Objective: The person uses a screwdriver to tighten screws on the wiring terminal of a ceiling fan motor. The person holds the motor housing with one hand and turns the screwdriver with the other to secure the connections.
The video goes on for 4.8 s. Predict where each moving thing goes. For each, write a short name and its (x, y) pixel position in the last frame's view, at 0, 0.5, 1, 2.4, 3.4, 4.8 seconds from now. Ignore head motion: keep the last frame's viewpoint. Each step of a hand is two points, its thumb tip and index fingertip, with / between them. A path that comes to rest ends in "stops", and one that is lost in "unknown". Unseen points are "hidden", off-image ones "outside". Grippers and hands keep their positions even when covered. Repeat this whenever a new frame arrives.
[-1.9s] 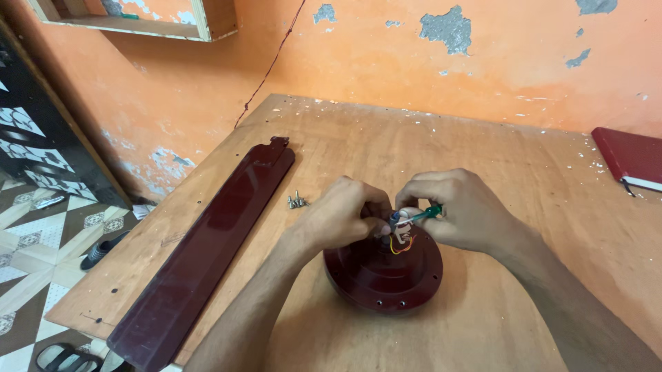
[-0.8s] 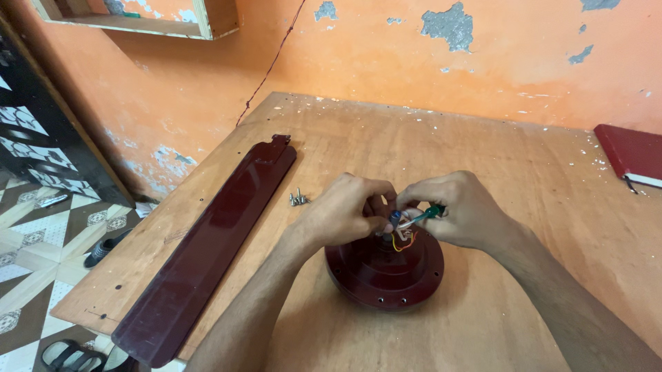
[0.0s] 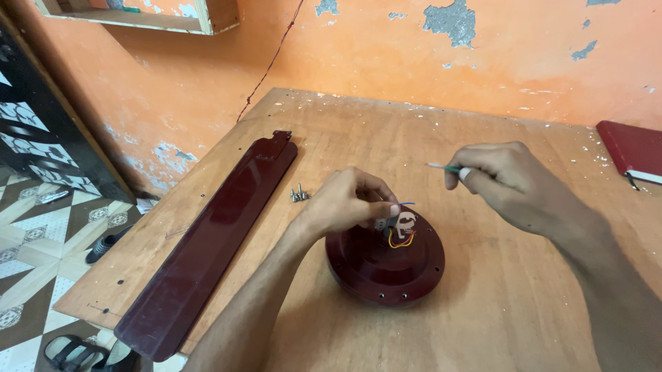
green-handled screwdriver: (453, 169) (443, 196) (437, 197) (433, 199) (426, 193) (432, 184)
right hand: (463, 176)/(455, 182) (430, 209)/(426, 198) (433, 208)/(425, 203) (427, 215)/(420, 204) (422, 210)/(413, 199) (427, 196)/(418, 187)

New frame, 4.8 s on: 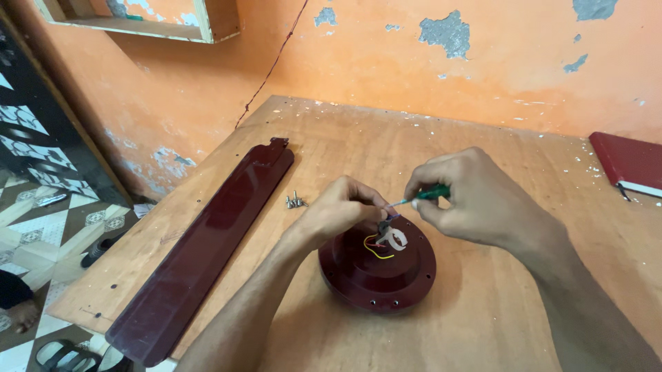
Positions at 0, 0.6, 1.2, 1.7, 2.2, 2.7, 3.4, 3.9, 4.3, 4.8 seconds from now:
green-handled screwdriver: (426, 194) (452, 180) (469, 171) (446, 194) (443, 199) (446, 201) (452, 200) (463, 195) (483, 183) (492, 177)
left hand: (380, 216)/(390, 218) (385, 209)/(387, 211) (379, 186)/(381, 192) (381, 185)/(384, 188) (377, 186)/(382, 189) (376, 182)/(380, 185) (388, 206)/(395, 201) (366, 196)/(369, 178) (392, 216)/(397, 192) (359, 203)/(378, 179)
right hand: (421, 205)/(412, 197) (438, 185)/(435, 180) (459, 177)/(452, 170) (433, 200)/(427, 190) (430, 206)/(426, 198) (436, 209)/(431, 199) (440, 208)/(432, 196) (450, 205)/(447, 192) (466, 189)/(466, 181) (478, 183)/(478, 175)

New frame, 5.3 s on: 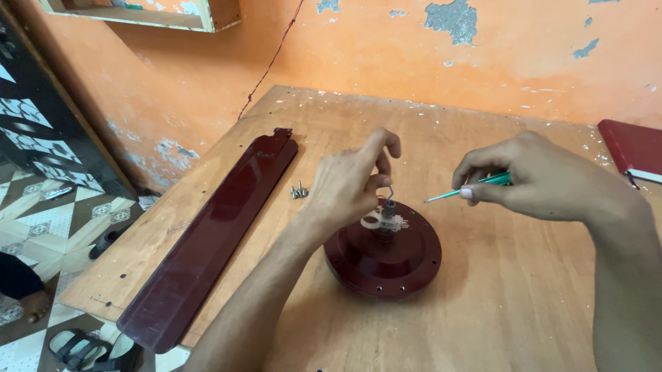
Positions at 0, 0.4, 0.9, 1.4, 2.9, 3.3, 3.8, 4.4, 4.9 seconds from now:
green-handled screwdriver: (472, 188) (455, 194) (441, 235) (462, 240) (451, 228) (457, 222) (453, 220) (453, 215) (449, 217)
maroon ceiling fan motor: (383, 249) (382, 254) (383, 254) (395, 244) (418, 220) stops
left hand: (385, 181)/(389, 150) (380, 212)/(384, 190) (342, 281)/(381, 206) (370, 275)/(380, 195) (409, 194)/(407, 182) (409, 193)/(407, 183) (416, 204)/(411, 191) (414, 201)/(413, 187) (410, 198)/(411, 188)
right hand: (460, 194)/(459, 188) (453, 197)/(453, 197) (434, 234)/(458, 243) (429, 286)/(446, 234) (445, 222)/(447, 217) (448, 216)/(450, 213) (445, 216)/(447, 212) (447, 211)/(442, 211) (443, 213)/(438, 215)

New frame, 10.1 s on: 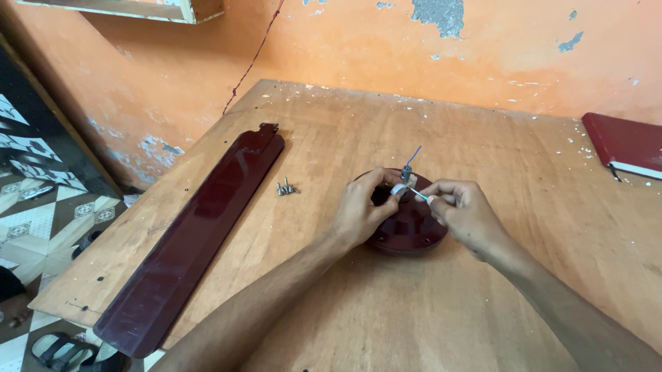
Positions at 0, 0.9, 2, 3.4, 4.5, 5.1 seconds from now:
right hand: (427, 201)/(417, 201) (428, 201)/(424, 195) (432, 207)/(421, 190) (428, 200)/(439, 204) (435, 204)/(442, 201) (434, 196)/(443, 185)

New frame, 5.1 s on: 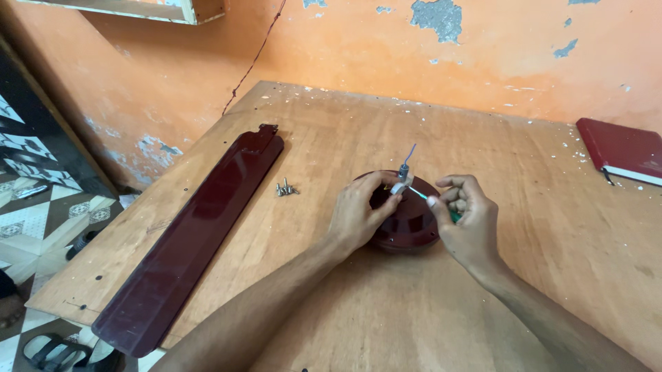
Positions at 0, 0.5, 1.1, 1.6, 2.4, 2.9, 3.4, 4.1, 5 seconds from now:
green-handled screwdriver: (435, 204) (441, 203) (442, 205) (434, 220) (439, 217) (446, 212) (448, 212) (453, 217) (442, 219)
left hand: (398, 197)/(396, 182) (399, 197)/(395, 180) (402, 199)/(399, 181) (387, 205)/(392, 177) (376, 201)/(379, 184) (377, 199)/(379, 191) (368, 201)/(383, 186) (376, 207)/(375, 187) (389, 208)/(389, 196)
right hand: (432, 198)/(441, 187) (437, 199)/(449, 187) (440, 198)/(444, 198) (435, 217)/(437, 217) (439, 220)/(444, 221) (444, 216)/(450, 218) (446, 216)/(451, 217) (445, 215)/(448, 209) (438, 216)/(436, 214)

